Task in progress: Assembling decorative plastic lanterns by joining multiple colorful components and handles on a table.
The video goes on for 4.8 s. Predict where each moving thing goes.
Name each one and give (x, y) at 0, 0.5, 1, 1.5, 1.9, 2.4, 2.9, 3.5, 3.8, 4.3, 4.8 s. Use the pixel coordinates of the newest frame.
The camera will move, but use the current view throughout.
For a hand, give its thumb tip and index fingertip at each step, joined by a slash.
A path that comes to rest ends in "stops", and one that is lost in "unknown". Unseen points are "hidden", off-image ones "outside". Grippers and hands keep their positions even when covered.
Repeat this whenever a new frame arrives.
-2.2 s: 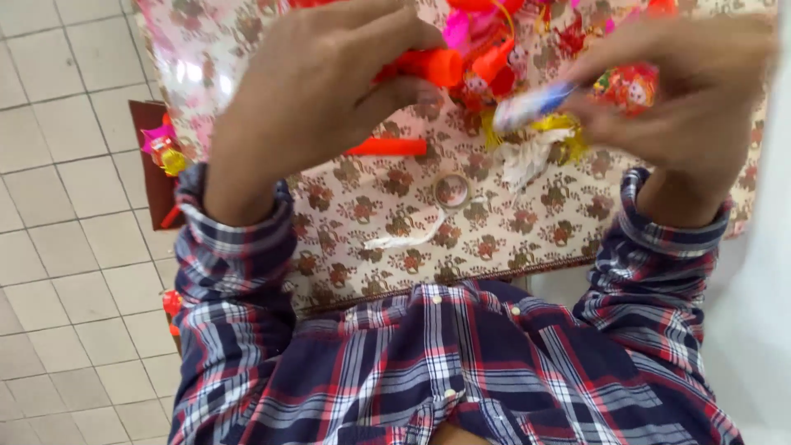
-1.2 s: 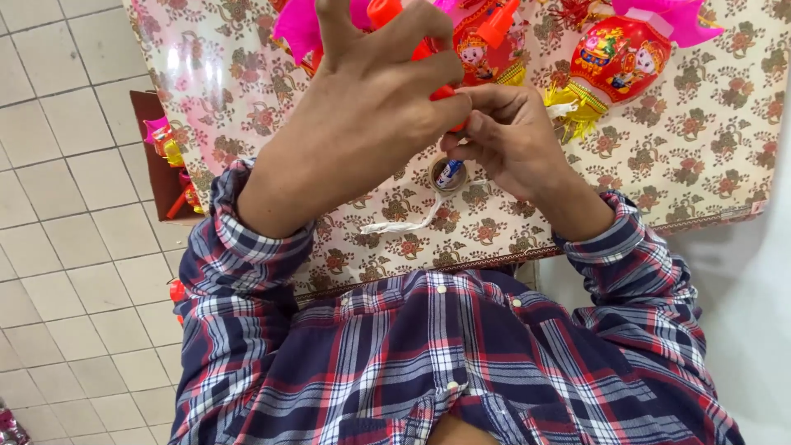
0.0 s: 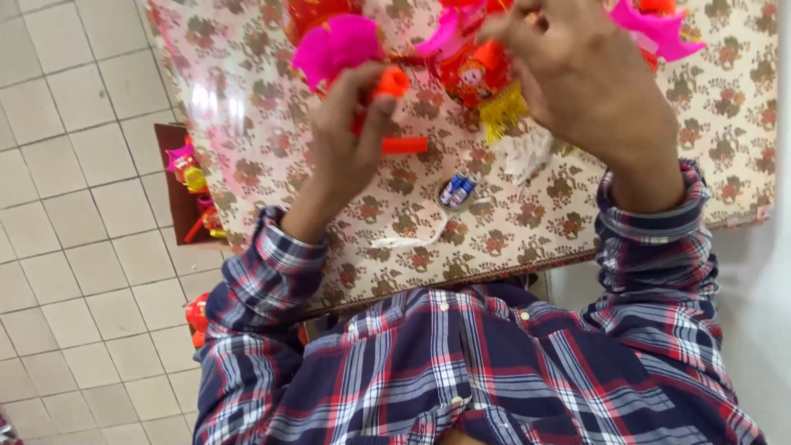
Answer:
red lantern with pink roof: (472, 69) (464, 48) (454, 53) (453, 51) (458, 49) (458, 48) (460, 43) (453, 42) (464, 48) (482, 79) (442, 83)
orange lantern handle tube: (381, 94) (399, 117) (393, 130) (390, 125) (395, 121) (396, 116) (396, 112) (393, 117) (397, 119) (375, 80) (385, 95)
left hand: (383, 94)/(391, 82) (418, 127)/(410, 94) (416, 137)/(413, 104) (413, 125)/(393, 111) (408, 121)/(395, 108) (409, 120)/(392, 103) (399, 115)/(390, 99) (397, 109)/(386, 118) (389, 115)/(385, 134) (379, 94)/(373, 70) (388, 98)/(394, 71)
right hand: (509, 51)/(491, 30) (449, 110)/(446, 82) (436, 127)/(432, 110) (429, 124)/(429, 105) (438, 120)/(436, 105) (440, 111)/(438, 96) (439, 110)/(436, 92) (431, 119)/(429, 96) (443, 111)/(440, 93) (472, 126)/(482, 16) (443, 122)/(486, 52)

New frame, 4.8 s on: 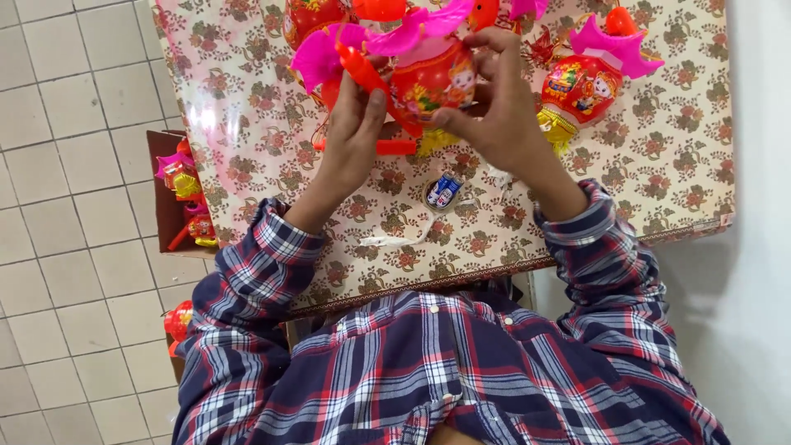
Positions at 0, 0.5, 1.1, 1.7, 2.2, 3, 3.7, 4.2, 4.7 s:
red lantern with pink roof: (430, 77) (414, 83) (430, 101) (441, 127) (410, 107) (399, 85) (418, 82) (400, 63) (402, 75)
orange lantern handle tube: (377, 89) (354, 85) (384, 132) (384, 138) (367, 131) (352, 108) (364, 130) (342, 118) (337, 112)
crumpled white cloth: (501, 179) (506, 157) (457, 158) (495, 102) (454, 134) (427, 135) (461, 128) (471, 96) (439, 107)
left hand: (380, 90)/(386, 68) (385, 103)/(376, 58) (429, 148)/(422, 115) (423, 157)/(422, 135) (388, 120)/(403, 119) (376, 101)/(392, 101) (407, 132)/(408, 125) (377, 107)/(364, 64) (372, 107)/(360, 62)
right hand: (430, 109)/(469, 48) (493, 176)/(484, 132) (433, 165)/(438, 154) (499, 96)/(476, 75) (464, 128)/(455, 85) (434, 123)/(458, 71) (449, 123)/(490, 58) (458, 90)/(465, 47) (447, 110)/(450, 38)

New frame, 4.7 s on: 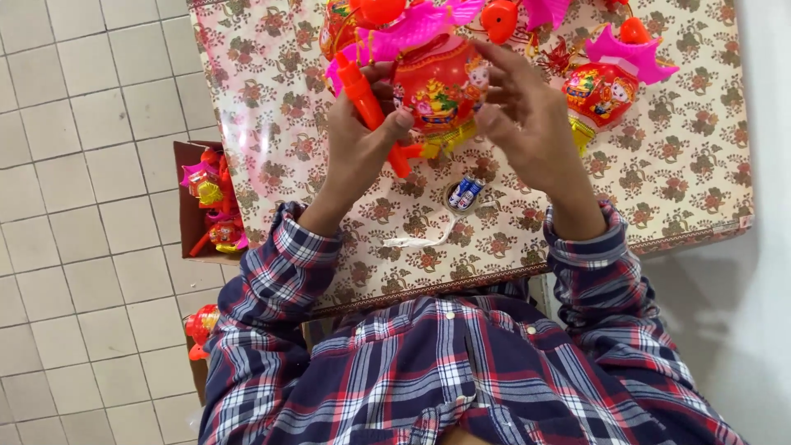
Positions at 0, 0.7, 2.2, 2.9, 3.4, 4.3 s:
red lantern with pink roof: (435, 82) outside outside stops
red lantern with pink roof: (601, 91) (601, 91) (545, 86) (457, 88) (463, 98) (737, 164)
red lantern with pink roof: (546, 11) hidden outside (487, 32) (458, 60) (458, 60)
orange lantern handle tube: (373, 116) (695, 11) (682, 3) stops
crumpled white cloth: (457, 114) (416, 125) stops
left hand: (408, 111)/(394, 71) outside (526, 22)/outside unknown
right hand: (482, 111)/(481, 47) outside (563, 50)/(576, 14) (466, 70)/(480, 22) (450, 121)/(493, 50) (716, 92)/(635, 74)

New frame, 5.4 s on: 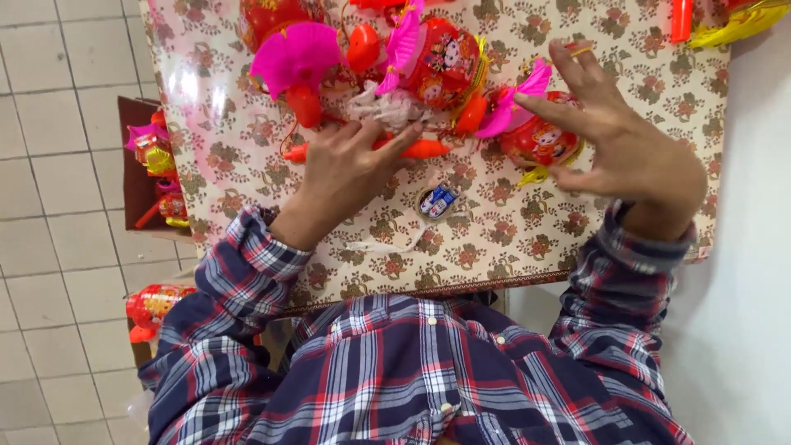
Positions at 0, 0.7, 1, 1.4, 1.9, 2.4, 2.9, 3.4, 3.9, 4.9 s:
red lantern with pink roof: (541, 130) (563, 109) stops
orange lantern handle tube: (402, 148) (403, 154) (401, 157) (402, 154) (407, 154) (408, 156) (413, 158) (410, 161) (385, 164) (396, 176)
left hand: (408, 153)/(415, 122) (413, 161)/(412, 142) (414, 176)/(404, 138) (416, 164)/(400, 143) (419, 163)/(399, 141) (424, 170)/(406, 148) (420, 171)/(407, 148) (423, 175)/(413, 151) (404, 187)/(402, 153) (403, 180)/(415, 158)
right hand: (542, 161)/(512, 94) (421, 171)/(431, 141) (414, 177)/(424, 144) (421, 172)/(431, 138) (426, 170)/(434, 139) (434, 173)/(440, 140) (428, 173)/(433, 140) (423, 169)/(424, 138) (430, 153)/(434, 140) (440, 198)/(451, 184)

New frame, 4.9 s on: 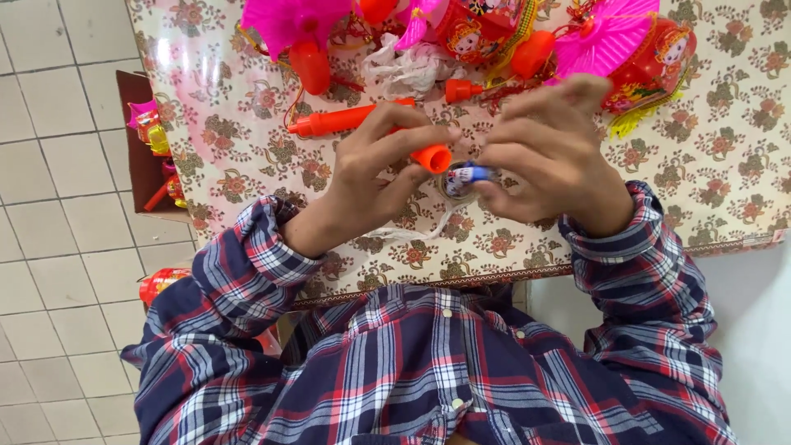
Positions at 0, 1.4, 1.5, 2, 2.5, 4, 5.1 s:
orange lantern handle tube: (425, 155) (441, 158) (444, 164) (426, 154) (428, 133) (435, 128) (432, 123)
blue and white battery: (452, 185) (498, 167) (477, 174) hidden hidden hidden hidden
left hand: (434, 160)/(449, 132) (454, 169)/(462, 138) (460, 175)/(466, 142) (451, 161)/(462, 119) (443, 147)/(446, 112) (428, 144)/(439, 112) (426, 132)/(424, 106)
right hand: (476, 181)/(490, 163) (503, 179)/(519, 170) (480, 184)/(491, 172) (475, 109)/(460, 89) (465, 129)/(455, 102) (476, 134)/(481, 108) (474, 132)/(479, 103)

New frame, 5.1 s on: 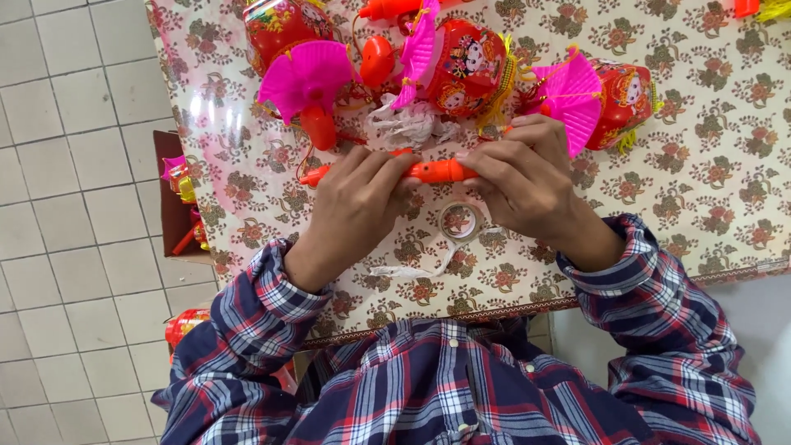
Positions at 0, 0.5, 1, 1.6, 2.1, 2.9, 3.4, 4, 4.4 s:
red lantern with pink roof: (608, 101) (608, 101) (608, 101) (608, 101) (571, 120) (514, 142) (502, 137) (502, 138) (505, 133)
orange lantern handle tube: (423, 172) (423, 172) (421, 177) (423, 179) (424, 160) (384, 144) stops
left hand: (418, 180)/(417, 156) (423, 183)/(418, 161) (424, 187)/(414, 167) (423, 184)/(414, 170) (415, 173)/(420, 143) (376, 161)/(390, 120) (374, 166)/(392, 137) (371, 161)/(395, 131) (367, 164)/(395, 131)
right hand: (460, 179)/(463, 154) (458, 178)/(460, 155) (454, 185)/(458, 161) (450, 191)/(453, 163) (579, 154)/(572, 140) (553, 183)/(542, 147) (530, 175)/(498, 86) (536, 179)/(497, 95) (539, 175)/(502, 88)

